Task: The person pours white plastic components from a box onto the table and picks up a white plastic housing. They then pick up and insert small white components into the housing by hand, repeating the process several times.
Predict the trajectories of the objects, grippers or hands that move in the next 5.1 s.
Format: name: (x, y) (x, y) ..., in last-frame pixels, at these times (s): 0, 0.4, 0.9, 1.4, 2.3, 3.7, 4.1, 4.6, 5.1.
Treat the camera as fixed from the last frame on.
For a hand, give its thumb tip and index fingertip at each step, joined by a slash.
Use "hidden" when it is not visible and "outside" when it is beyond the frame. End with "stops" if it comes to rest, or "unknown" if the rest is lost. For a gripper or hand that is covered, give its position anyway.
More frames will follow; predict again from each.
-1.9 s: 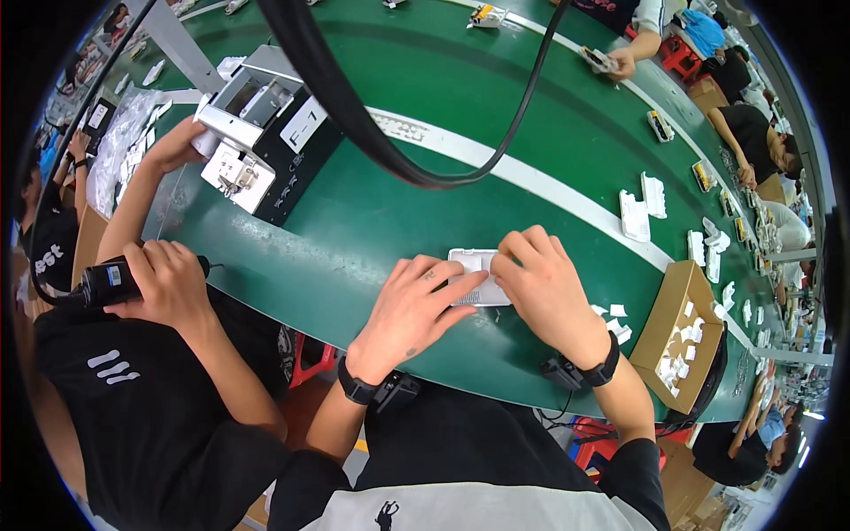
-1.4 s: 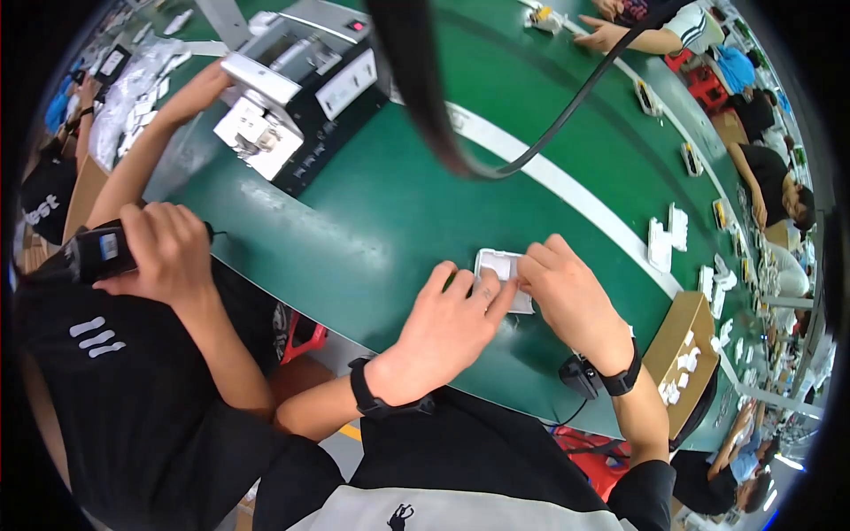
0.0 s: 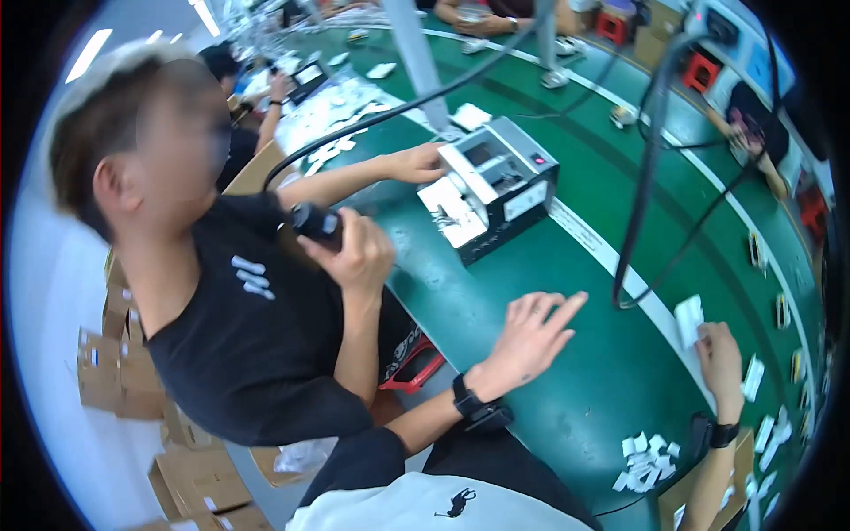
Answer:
white plastic housing: (688, 321) (758, 349) stops
shallow cardboard box: (711, 489) (711, 489) (711, 489) (711, 489) (721, 485) (707, 476) (732, 481) (736, 468) (739, 456)
bunch of small white plastic components: (713, 502) (713, 502) (713, 502) (713, 502) (729, 487) (691, 474) (703, 476) (697, 473) (694, 463)
left hand: (565, 334)/(580, 295) (537, 327)/(550, 306) (534, 324)/(548, 303) (537, 335)/(548, 314) (557, 333)/(569, 312) (528, 307)/(541, 290) stops
right hand: (700, 340)/(702, 335) (724, 372)/(727, 360) (695, 375)/(705, 356) (615, 470)/(668, 449) (699, 505)/(712, 496) outside unknown

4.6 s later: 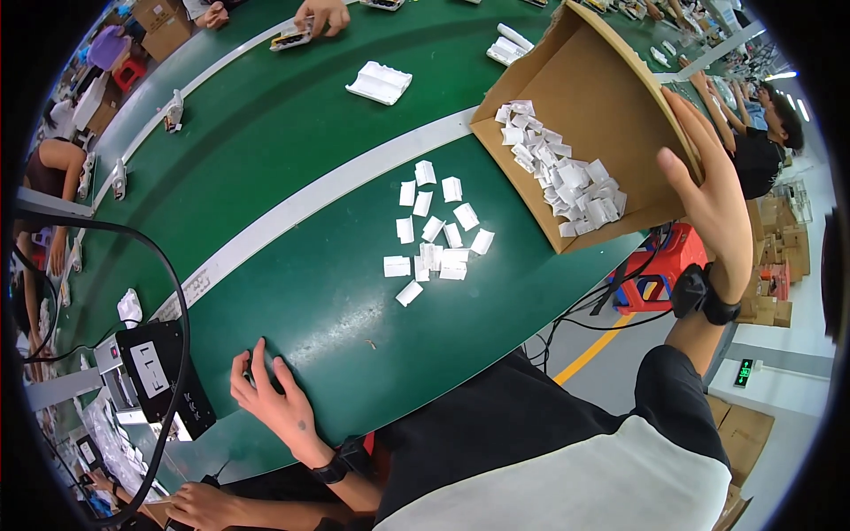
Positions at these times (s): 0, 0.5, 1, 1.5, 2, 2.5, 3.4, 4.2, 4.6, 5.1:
white plastic housing: (129, 307) (129, 307) (129, 307) (129, 307) (129, 307) (129, 307) (129, 307) (129, 307) (158, 275) (161, 274)
shallow cardboard box: (587, 133) (571, 134) (562, 142) (563, 132) (575, 132) (613, 123) (624, 135) (611, 134) stops
bunch of small white plastic components: (563, 170) (543, 174) (524, 187) (511, 188) (509, 190) (479, 206) stops
right hand: (660, 148)/(667, 97) (626, 230)/(647, 123) (613, 276)/(631, 155) (656, 214)/(647, 148) (664, 224)/(665, 162) (691, 207)/(694, 155) (698, 182)/(697, 177) (474, 155)/(466, 139) (498, 173)/(497, 158) (508, 181)/(505, 171)

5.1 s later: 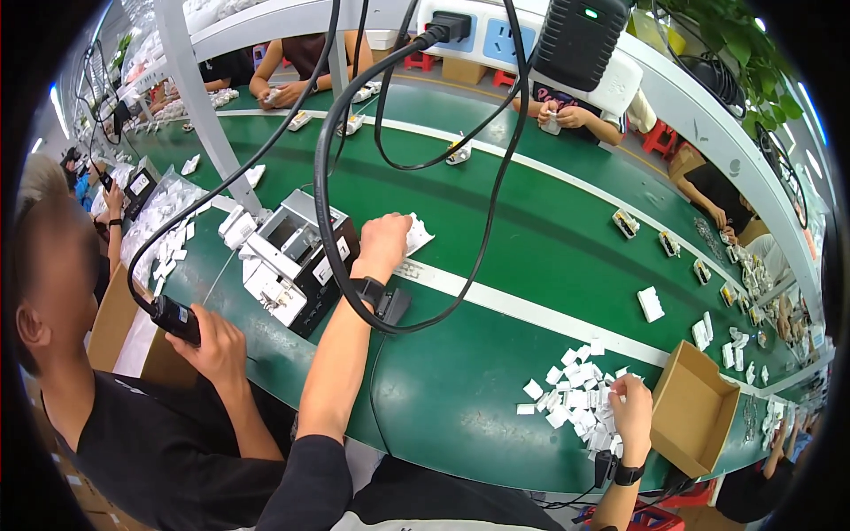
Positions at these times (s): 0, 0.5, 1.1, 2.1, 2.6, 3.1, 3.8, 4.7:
white plastic housing: (414, 235) (445, 355) (439, 360) (425, 353) (435, 277) (408, 241) stops
small white plastic component: (616, 392) (560, 384) (467, 377) (452, 371) hidden hidden hidden hidden
small white plastic component: hidden hidden hidden hidden (530, 383) (525, 377) (492, 402) (529, 403)
left hand: (398, 234)/(402, 231) (427, 369)/(430, 359) (446, 400)/(441, 373) (445, 400)/(448, 374) (430, 324)/(430, 284) (403, 398)/(404, 371) (407, 393)/(408, 372) (409, 409)/(417, 404)
right hand: (613, 397)/(617, 389) (565, 392)/(571, 384) (481, 382)/(483, 374) (470, 379)/(463, 370) (529, 389)/(532, 375) (532, 377)/(524, 370) (490, 394)/(494, 392) (525, 398)/(522, 390)

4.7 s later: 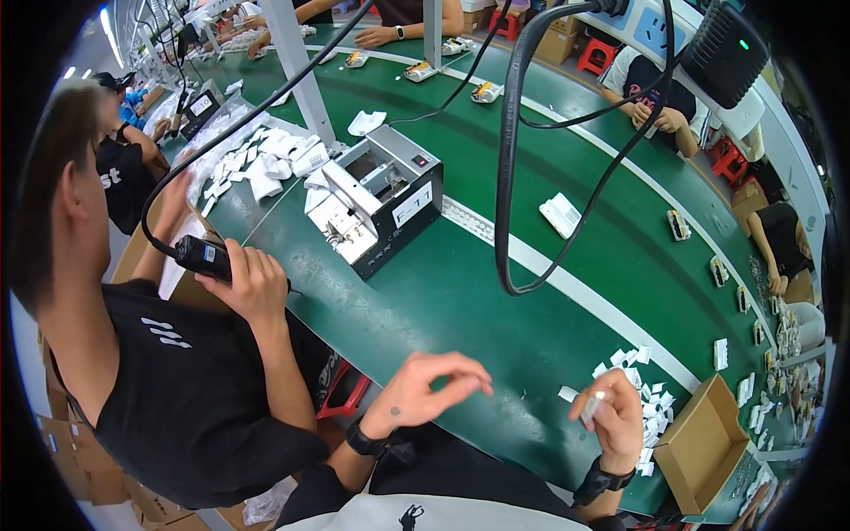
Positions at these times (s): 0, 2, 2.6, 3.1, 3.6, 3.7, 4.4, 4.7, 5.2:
white plastic housing: (367, 122) (367, 122) (367, 122) (367, 122) (367, 122) (367, 122) (406, 137) (440, 166) (460, 215)
small white plastic component: (591, 408) (526, 382) (526, 382) (510, 382) (509, 379) (507, 377) (500, 371) (503, 365) (502, 361)
left hand: (475, 388)/(485, 384) (446, 341)/(423, 354) (446, 342)/(425, 352) (443, 341)/(418, 354) (498, 335)/(486, 335) (506, 249)/(508, 240) (415, 157)/(409, 148) (477, 171)/(476, 174) (524, 279)/(505, 267)
right hand: (589, 401)/(588, 392) (527, 381)/(532, 381) (528, 381)/(532, 380) (512, 384)/(516, 382) (511, 381)/(519, 380) (510, 379)/(516, 376) (500, 374)/(508, 372) (503, 368)/(510, 366) (506, 361)/(511, 359)

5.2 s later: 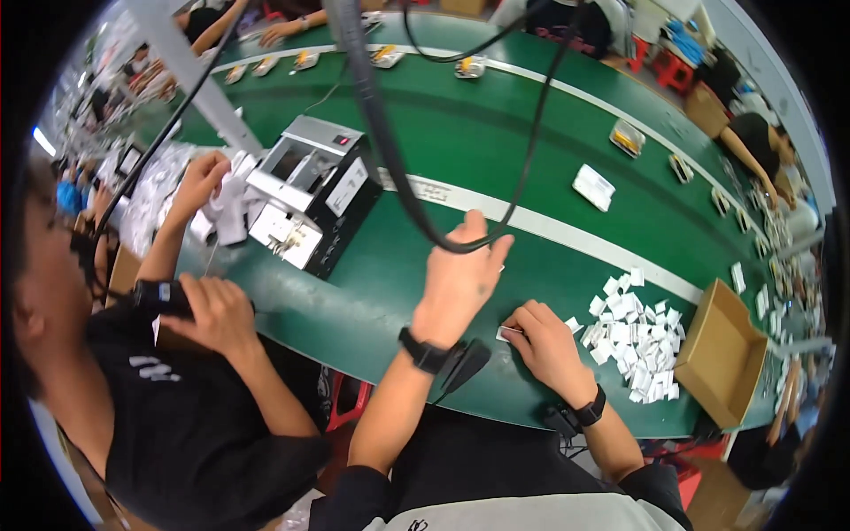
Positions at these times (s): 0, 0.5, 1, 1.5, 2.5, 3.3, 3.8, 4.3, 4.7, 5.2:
white plastic housing: (415, 186) (467, 260) (454, 259) (443, 259) (518, 179) (544, 172) stops
small white plastic component: (505, 333) (492, 283) (472, 281) (477, 275) hidden hidden hidden hidden hidden hidden
small white plastic component: hidden hidden hidden hidden (558, 321) (560, 315) (545, 318) (534, 292) (526, 273) (530, 282)
left hand: (504, 240)/(479, 233) (467, 307)/(462, 270) (469, 309)/(463, 276) (468, 302)/(464, 269) (420, 318)/(413, 282) (404, 310)/(398, 284) (410, 302)/(403, 283) stops
right hand: (509, 333)/(514, 329) (500, 281)/(502, 273) (481, 286)/(479, 277) (481, 281)/(480, 269) (562, 195)/(565, 189) (566, 325)/(568, 299) (561, 321)/(563, 318) (571, 308)/(568, 295) (541, 287)/(539, 275) (559, 289)/(549, 284)

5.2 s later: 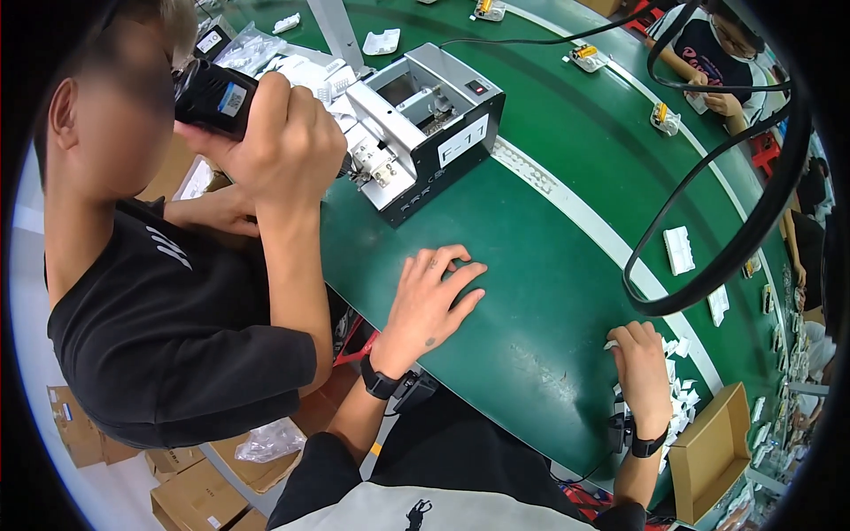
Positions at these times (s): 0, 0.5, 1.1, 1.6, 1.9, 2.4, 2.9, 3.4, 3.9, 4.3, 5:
white plastic housing: (301, 206) (301, 206) (301, 206) (362, 243) (505, 323) (528, 328) (526, 327) (523, 326) (518, 320) (514, 319) (520, 332)
small white plastic component: (611, 344) (595, 346) (612, 342) (591, 350) (560, 355) (535, 333) (529, 330) (532, 319) (524, 320) (516, 317) hidden
left hand: (475, 294)/(479, 273) (478, 294)/(482, 272) (452, 280)/(461, 263) (380, 272)/(358, 232) (496, 363)/(487, 310) (525, 360)/(513, 314) (528, 358)/(516, 317) (528, 363)/(515, 322) (523, 364)/(514, 324) (523, 362)/(513, 322) (522, 353)/(511, 314)
right hand: (621, 350)/(616, 341) (602, 353)/(600, 340) (619, 348)/(618, 335) (596, 351)/(599, 344) (559, 358)/(563, 351) (531, 335)/(535, 329) (527, 330)/(530, 327) (533, 332)/(539, 330) (540, 333)/(543, 326) (533, 333)/(535, 326) (524, 324)/(525, 318)

